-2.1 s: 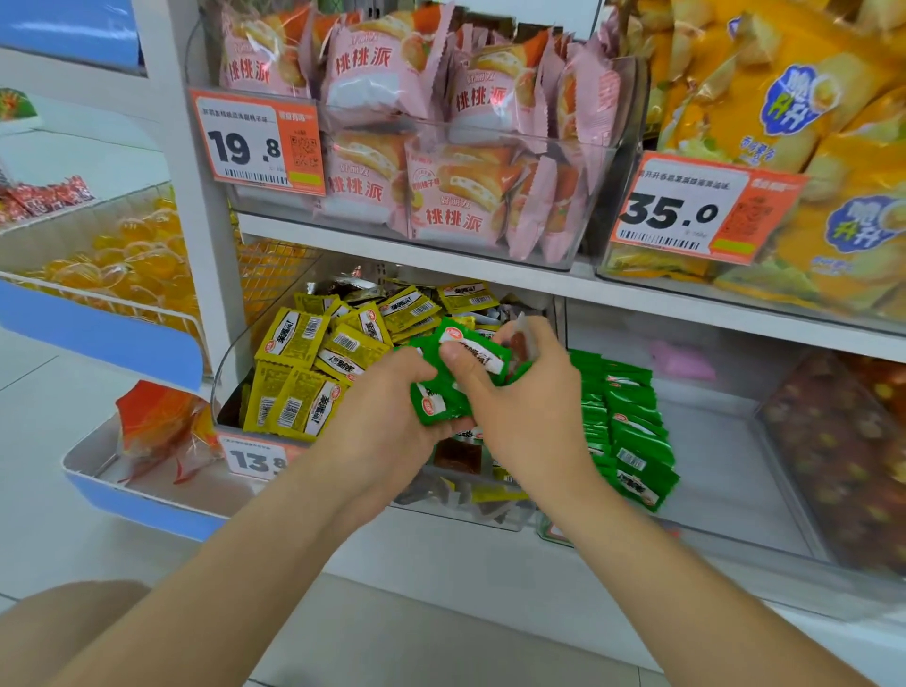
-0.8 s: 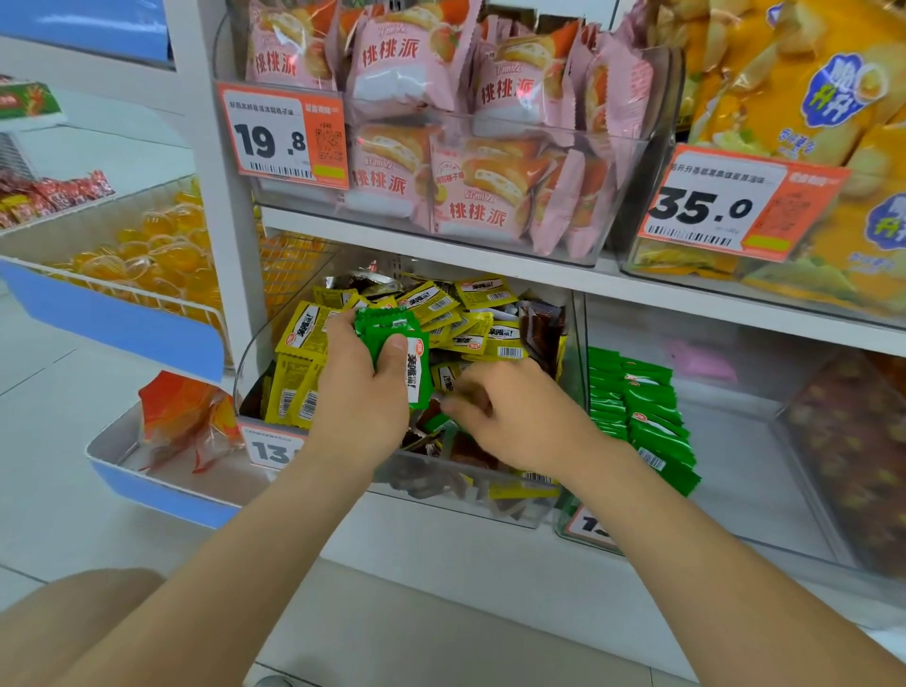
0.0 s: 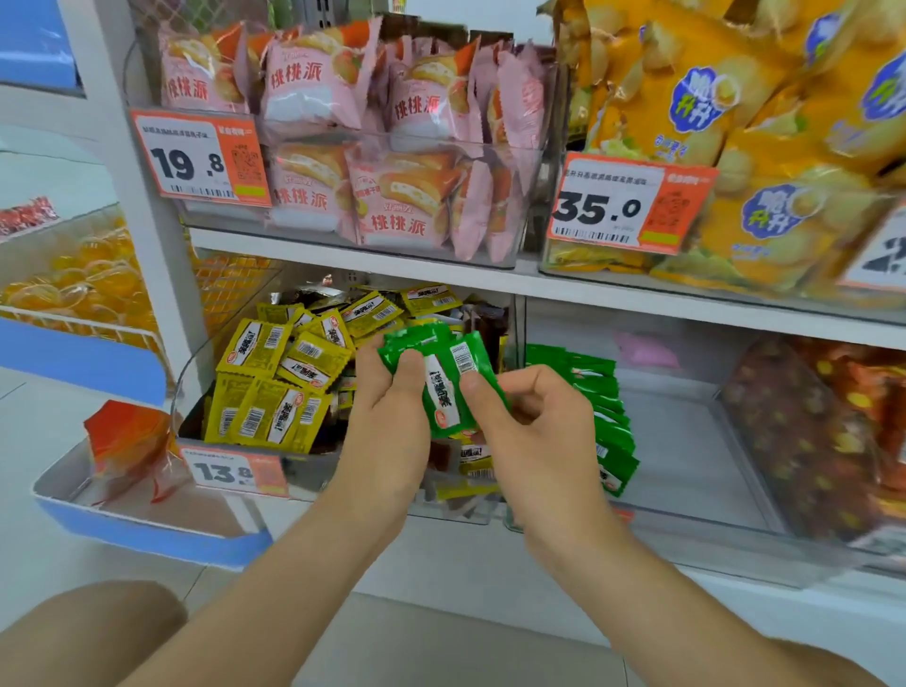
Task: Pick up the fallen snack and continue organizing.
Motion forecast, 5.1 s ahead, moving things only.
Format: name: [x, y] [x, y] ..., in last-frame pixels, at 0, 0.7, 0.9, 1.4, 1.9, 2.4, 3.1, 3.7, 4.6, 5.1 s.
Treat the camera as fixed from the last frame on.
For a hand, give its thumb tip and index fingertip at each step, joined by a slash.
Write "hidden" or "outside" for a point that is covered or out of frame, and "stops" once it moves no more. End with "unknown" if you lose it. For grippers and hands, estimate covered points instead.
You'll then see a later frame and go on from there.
stack of green snack packets: [442, 377] [632, 462] [607, 472] [598, 477] [605, 485] stops
left hand: [411, 345]/[410, 325] [549, 437]/[566, 398] [546, 446]/[563, 420] [535, 451]/[559, 435] [449, 399]/[461, 391] [458, 361]/[493, 319] [414, 344]/[380, 309] [378, 337]/[415, 294] [406, 394]/[405, 345] [461, 374]/[465, 321]
right hand: [467, 376]/[483, 393] [635, 489]/[619, 441] [619, 501]/[593, 460] [607, 483]/[635, 421] [593, 418]/[594, 388] [500, 375]/[522, 352] [417, 405]/[462, 323] [394, 396]/[419, 323] [453, 392]/[472, 340] [475, 376]/[469, 352]

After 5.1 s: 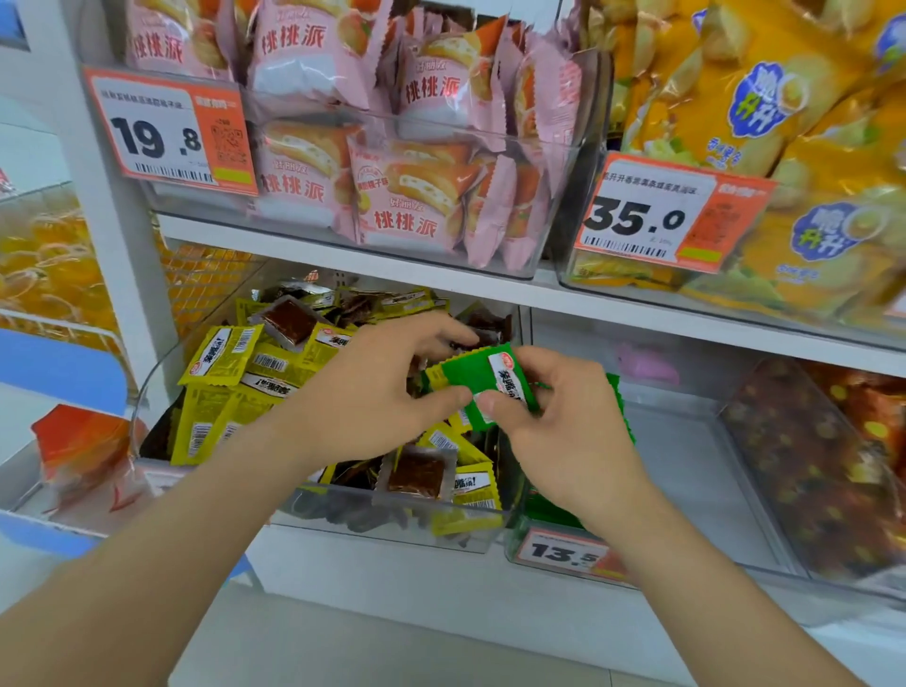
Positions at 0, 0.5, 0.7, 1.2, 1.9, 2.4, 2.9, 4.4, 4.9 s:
bunch of green snack packets: [484, 384] [527, 386] [548, 379] [593, 388] [567, 397] [568, 395] [564, 385] [504, 372] [415, 350]
brown snack packet with clear edges: [418, 475] [418, 475] [418, 475] [418, 475] [418, 475] [371, 490] [322, 507] outside outside
yellow snack packet: hidden [418, 375] [378, 355] [343, 369] [343, 369] [343, 369] [343, 369] [343, 369] hidden
left hand: [468, 393]/[474, 334] [400, 358]/[402, 339] [365, 395]/[375, 347] [475, 404]/[493, 384] [462, 416]/[498, 408] [446, 456]/[485, 431] [459, 409]/[478, 386] [467, 367]/[490, 347] [408, 353]/[410, 357]
right hand: [483, 396]/[477, 368] [527, 399]/[525, 373] [546, 387]/[540, 366] [583, 389]/[588, 360] [568, 395]/[577, 370] [568, 393]/[579, 356] [563, 381]/[573, 345] [523, 383]/[526, 361] [505, 384]/[481, 332]

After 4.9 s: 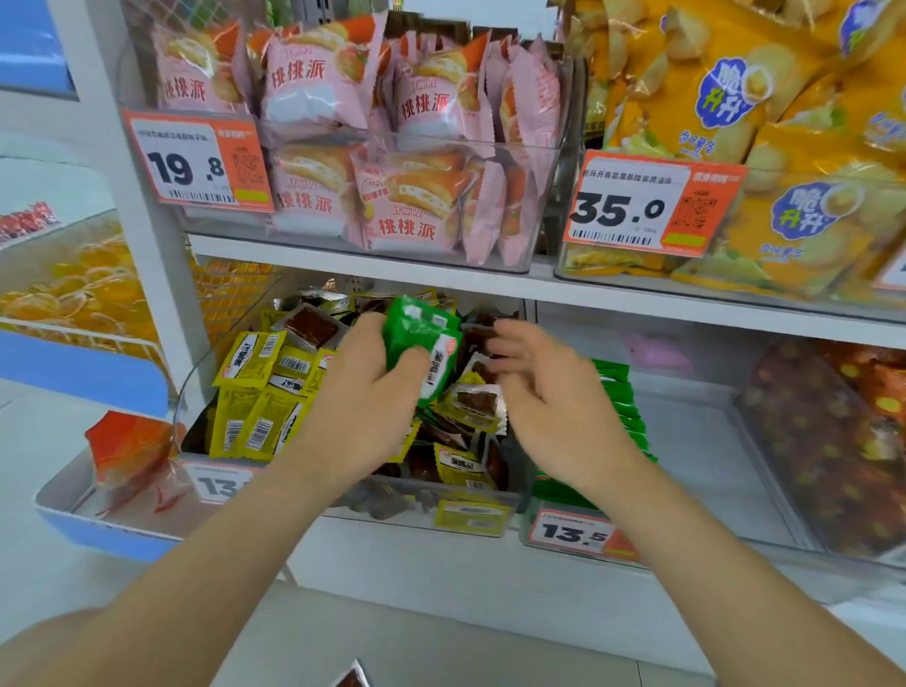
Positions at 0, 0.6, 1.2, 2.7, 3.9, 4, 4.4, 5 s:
bunch of green snack packets: [422, 344] [382, 344] [369, 343] [355, 330] [360, 348] [369, 349] [333, 341] [336, 337]
left hand: [416, 347]/[418, 351] [377, 350]/[361, 312] [367, 347]/[354, 332] [351, 319]/[331, 298] [350, 347]/[317, 303] [359, 348]/[329, 307] [328, 336]/[290, 305] [329, 331]/[292, 302]
right hand: [508, 373]/[484, 326] [439, 416]/[461, 409] [439, 355]/[443, 351] [404, 458]/[414, 395] [448, 421]/[463, 439] [481, 423]/[466, 402] [434, 366]/[453, 376] [378, 334]/[422, 337]

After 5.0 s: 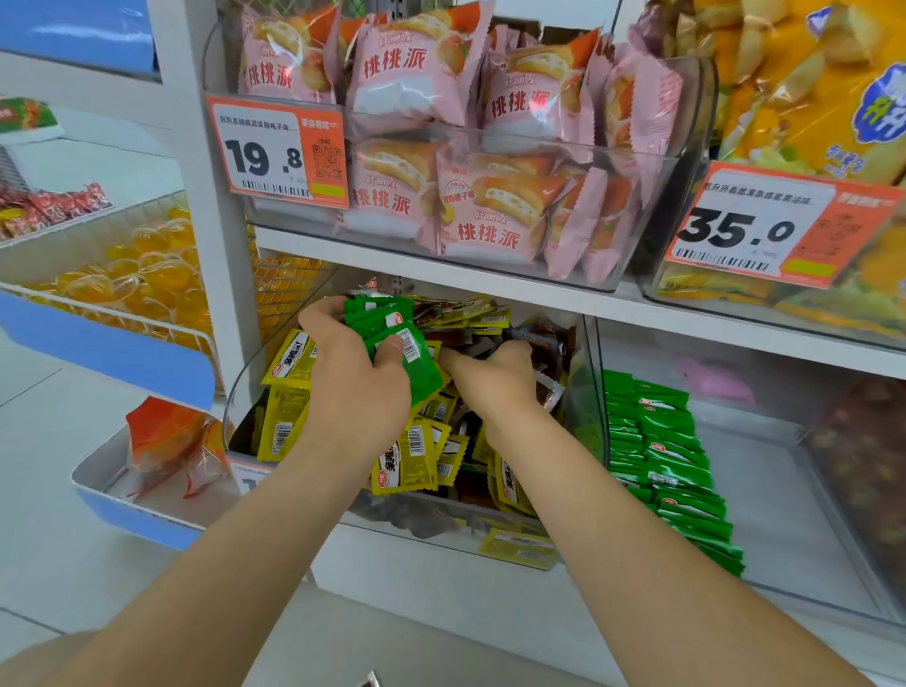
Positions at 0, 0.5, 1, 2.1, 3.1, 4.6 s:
bunch of green snack packets: [395, 344] [380, 339] [370, 342] [410, 361] [697, 449] [795, 501]
left hand: [388, 337]/[354, 304] [375, 330]/[338, 299] [366, 339]/[329, 308] [407, 345]/[393, 320] [635, 415]/[630, 406] [762, 580]/[722, 566]
right hand: [432, 342]/[474, 347] [447, 336]/[468, 331] [502, 369]/[502, 327] [534, 378]/[521, 336] [705, 479]/[697, 409] [801, 509]/[794, 499]

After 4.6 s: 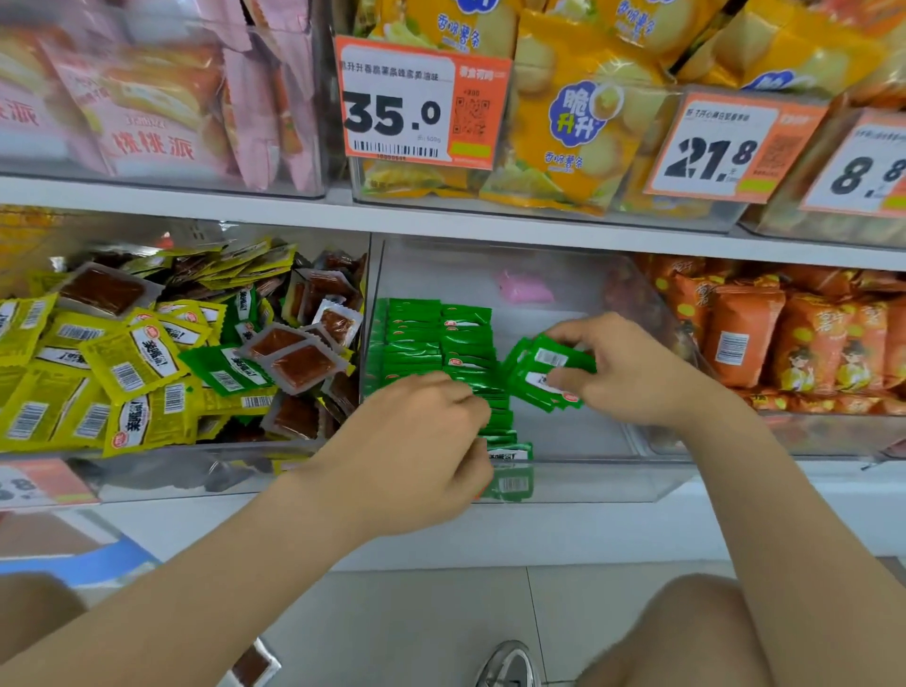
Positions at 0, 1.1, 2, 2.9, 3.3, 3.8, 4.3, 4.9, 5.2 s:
bunch of green snack packets: [546, 371] [509, 329] hidden [464, 330] stops
small stack of green snack packets: [226, 370] [226, 370] hidden [221, 362] [190, 332] [219, 322] [231, 325] [169, 317] [219, 328]
left hand: [485, 437]/[473, 436] [448, 390]/[428, 396] [268, 356]/[278, 361] [220, 392]/[201, 325] [144, 330]/[164, 285] [190, 309]/[210, 271] [179, 280]/[221, 278] [108, 302]/[128, 254] [155, 300]/[184, 276]
right hand: [545, 376]/[540, 368] [520, 345]/[542, 319] [456, 311]/[441, 294] [295, 328]/[285, 328] [280, 309]/[300, 319] [263, 327]/[266, 277] [241, 280]/[213, 252] [282, 326]/[272, 319] [216, 304]/[224, 291]

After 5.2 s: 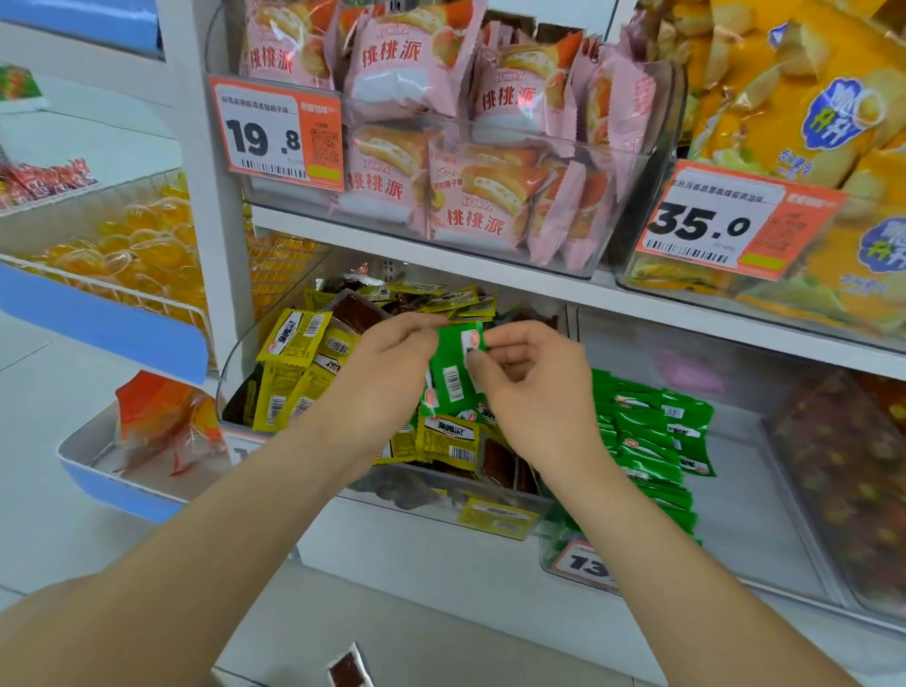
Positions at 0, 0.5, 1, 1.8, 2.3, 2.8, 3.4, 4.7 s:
small stack of green snack packets: [453, 368] [399, 349] [443, 350] [522, 353] [729, 426] [695, 452] [676, 425] [709, 444]
left hand: [427, 340]/[449, 323] [375, 339]/[382, 298] [407, 356]/[423, 309] [481, 334]/[496, 343] [633, 423]/[643, 409] [663, 434]/[658, 441] [649, 431]/[650, 443] [455, 373]/[466, 351]
right hand: [469, 351]/[478, 341] [450, 407]/[448, 375] [447, 354]/[451, 346] [517, 362]/[515, 339] [733, 439]/[744, 420] [701, 470]/[686, 426] [681, 450]/[711, 387] [556, 392]/[525, 385]

